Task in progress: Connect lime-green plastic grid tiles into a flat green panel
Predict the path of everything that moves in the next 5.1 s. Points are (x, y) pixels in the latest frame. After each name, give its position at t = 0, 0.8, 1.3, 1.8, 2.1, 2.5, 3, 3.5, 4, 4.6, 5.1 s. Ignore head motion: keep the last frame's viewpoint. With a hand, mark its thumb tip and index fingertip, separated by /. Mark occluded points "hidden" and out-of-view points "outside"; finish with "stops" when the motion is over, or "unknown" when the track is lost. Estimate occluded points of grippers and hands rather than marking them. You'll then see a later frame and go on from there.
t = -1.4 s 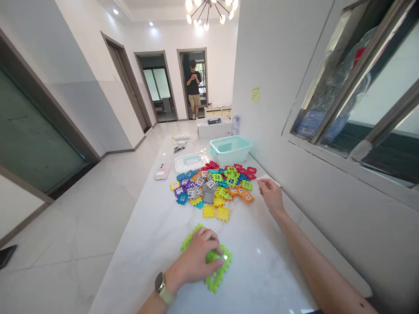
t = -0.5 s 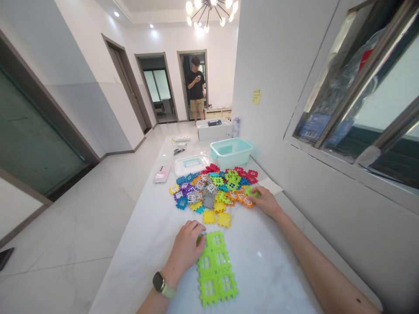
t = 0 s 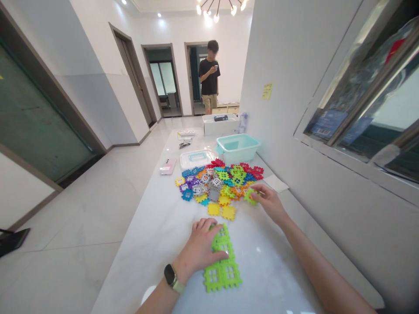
lime-green tile panel: (219, 257) (202, 260) (206, 261) (207, 261) (206, 262) (207, 259) (197, 250) (198, 251) (199, 252) (199, 246) (199, 246)
lime-green grid tile: (250, 196) (227, 233) (224, 232) (222, 234) (223, 234) (214, 224) stops
lime-green grid tile: hidden hidden hidden hidden hidden (238, 178) (223, 235) (217, 239) stops
left hand: (228, 261)/(225, 227) (213, 259)/(214, 231) (219, 258)/(218, 228) (218, 257)/(221, 235) (216, 256)/(221, 235) (218, 259)/(220, 236) (208, 245)/(209, 227) (210, 245)/(210, 227) (212, 235)/(209, 226) (180, 209)/(180, 204) (179, 208)/(178, 202)
right hand: (251, 193)/(251, 188) (225, 230)/(224, 229) (223, 228)/(221, 229) (221, 229)/(218, 232) (220, 228)/(218, 232) (234, 176)/(237, 174) (228, 242)/(222, 242) (225, 250)/(213, 243) (222, 248)/(212, 245) (223, 258)/(212, 246) (244, 178)/(240, 173)

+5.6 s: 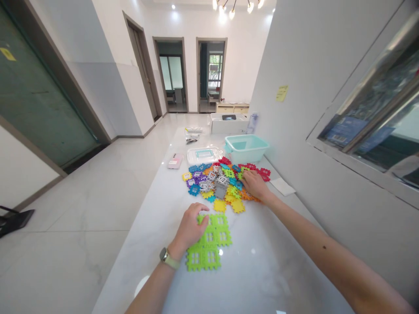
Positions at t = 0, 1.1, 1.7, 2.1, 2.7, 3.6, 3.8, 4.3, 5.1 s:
lime-green tile panel: (206, 242) (207, 243) (208, 244) (208, 245) (207, 241) (192, 249) (195, 248) (195, 251) (184, 249)
lime-green grid tile: (243, 176) (229, 257) (227, 257) (226, 258) (224, 254) hidden hidden hidden hidden
lime-green grid tile: hidden hidden hidden hidden hidden hidden (254, 180) (257, 174) (209, 222)
left hand: (207, 217)/(210, 213) (214, 225)/(219, 219) (216, 225)/(219, 221) (216, 226)/(219, 223) (212, 225)/(216, 218) (203, 254)/(198, 231) (202, 262)/(198, 238) (199, 280)/(200, 253) (200, 251)/(197, 228)
right hand: (241, 179)/(243, 181) (234, 268)/(228, 257) (232, 271)/(225, 257) (231, 284)/(218, 261) (228, 287)/(214, 256) (258, 192)/(255, 181) (253, 183)/(248, 178) (255, 178)/(257, 178) (210, 223)/(206, 217)

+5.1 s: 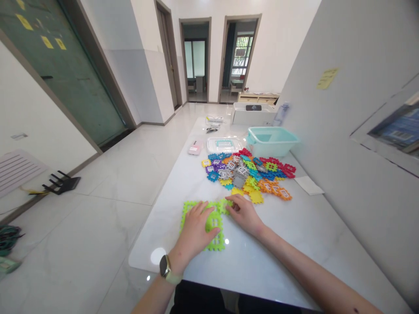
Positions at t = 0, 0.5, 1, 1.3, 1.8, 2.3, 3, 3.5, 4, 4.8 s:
lime-green tile panel: (202, 225) (200, 225) (200, 223) (201, 224) (201, 223) (201, 221) (190, 206) (189, 205) (192, 213) (195, 212)
lime-green grid tile: (227, 206) (227, 208) (227, 208) (227, 207) (230, 208) (227, 206) (213, 193) (216, 197) stops
lime-green grid tile: (271, 167) (271, 167) (271, 167) (271, 167) (271, 167) (273, 167) (269, 173) (214, 204) (217, 212) (218, 211)
left hand: (217, 229)/(215, 209) (216, 227)/(218, 210) (217, 226)/(225, 213) (215, 226)/(227, 212) (216, 224)/(228, 214) (199, 222)/(204, 207) (190, 210)/(193, 197) (201, 210)/(203, 195) (205, 220)/(212, 208) (215, 223)/(219, 216)
right hand: (227, 207)/(224, 202) (225, 216)/(222, 207) (228, 217)/(223, 208) (226, 216)/(222, 207) (226, 215)/(220, 209) (272, 171)/(269, 164) (266, 175)/(267, 169) (213, 212)/(209, 202) (218, 221)/(211, 212) (267, 175)/(263, 171)

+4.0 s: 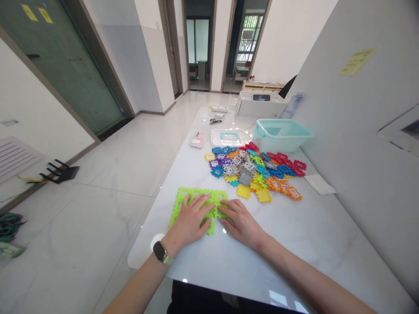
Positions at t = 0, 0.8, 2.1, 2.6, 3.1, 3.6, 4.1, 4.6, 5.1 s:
lime-green tile panel: (194, 210) (198, 209) (199, 210) (199, 210) (199, 209) (199, 209) (201, 209) (201, 209) (203, 224)
left hand: (209, 219)/(216, 206) (220, 222)/(223, 214) (205, 205)/(211, 194) (201, 195)/(206, 196) (208, 217)/(217, 199) (220, 225)/(219, 199) (219, 217)/(222, 197) (216, 217)/(219, 199) (219, 231)/(222, 209)
right hand: (223, 220)/(215, 210) (277, 172)/(272, 167) (229, 243)/(217, 226) (224, 233)/(221, 222) (220, 236)/(217, 222) (225, 234)/(220, 227) (228, 239)/(221, 226) (263, 182)/(261, 181) (255, 193)/(253, 194)

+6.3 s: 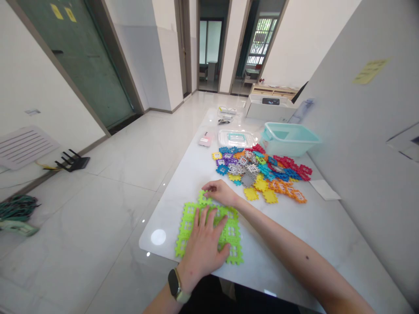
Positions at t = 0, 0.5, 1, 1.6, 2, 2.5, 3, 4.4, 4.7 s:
lime-green grid tile: hidden hidden hidden (264, 160) (222, 198) (218, 199) stops
left hand: (232, 245)/(229, 217) (230, 243)/(227, 215) (221, 240)/(226, 216) (223, 240)/(227, 215) (229, 246)/(220, 216) (229, 247)/(213, 218) (225, 248)/(214, 214) (231, 250)/(217, 216) (230, 250)/(218, 211)
right hand: (205, 196)/(202, 192) (205, 197)/(201, 193) (245, 161)/(242, 158) (263, 164)/(265, 163) (219, 208)/(216, 193) (219, 200)/(216, 191) (216, 198)/(215, 195) stops

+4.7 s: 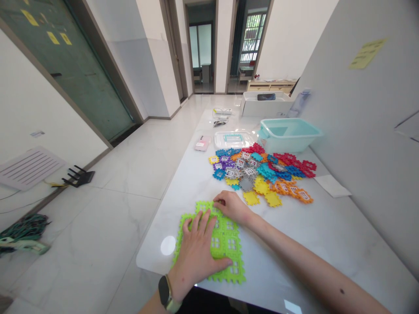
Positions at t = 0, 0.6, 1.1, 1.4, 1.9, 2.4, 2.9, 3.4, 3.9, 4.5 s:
lime-green tile panel: (209, 246) (208, 242) (190, 204) (189, 199) (192, 197) stops
lime-green grid tile: (202, 208) (202, 208) (189, 180) (191, 177) stops
lime-green grid tile: (216, 208) (215, 206) (198, 181) (201, 179) (204, 176) stops
solid gray tile: (247, 183) (247, 183) (247, 183) (247, 183) (247, 183) (264, 189) (254, 196) (241, 178) (248, 218) (246, 217)
solid gray tile: hidden hidden hidden hidden hidden hidden (267, 194) (253, 222) (269, 212) (262, 223)
left hand: (231, 263)/(217, 220) (227, 258)/(215, 213) (188, 187)/(183, 172) (208, 201)/(200, 184) (252, 195)/(240, 171) (273, 198)/(271, 181) (258, 200)/(262, 198) (234, 174)/(237, 175) (249, 208)/(254, 212) (249, 232)/(252, 214)
right hand: (216, 204)/(213, 205) (219, 198)/(215, 199) (294, 191)/(288, 188) (329, 184)/(320, 181) (273, 202)/(271, 186) (288, 188)/(289, 179) (275, 199)/(265, 195) (259, 223)/(256, 224) (272, 211)/(266, 208) (267, 219)/(258, 213)

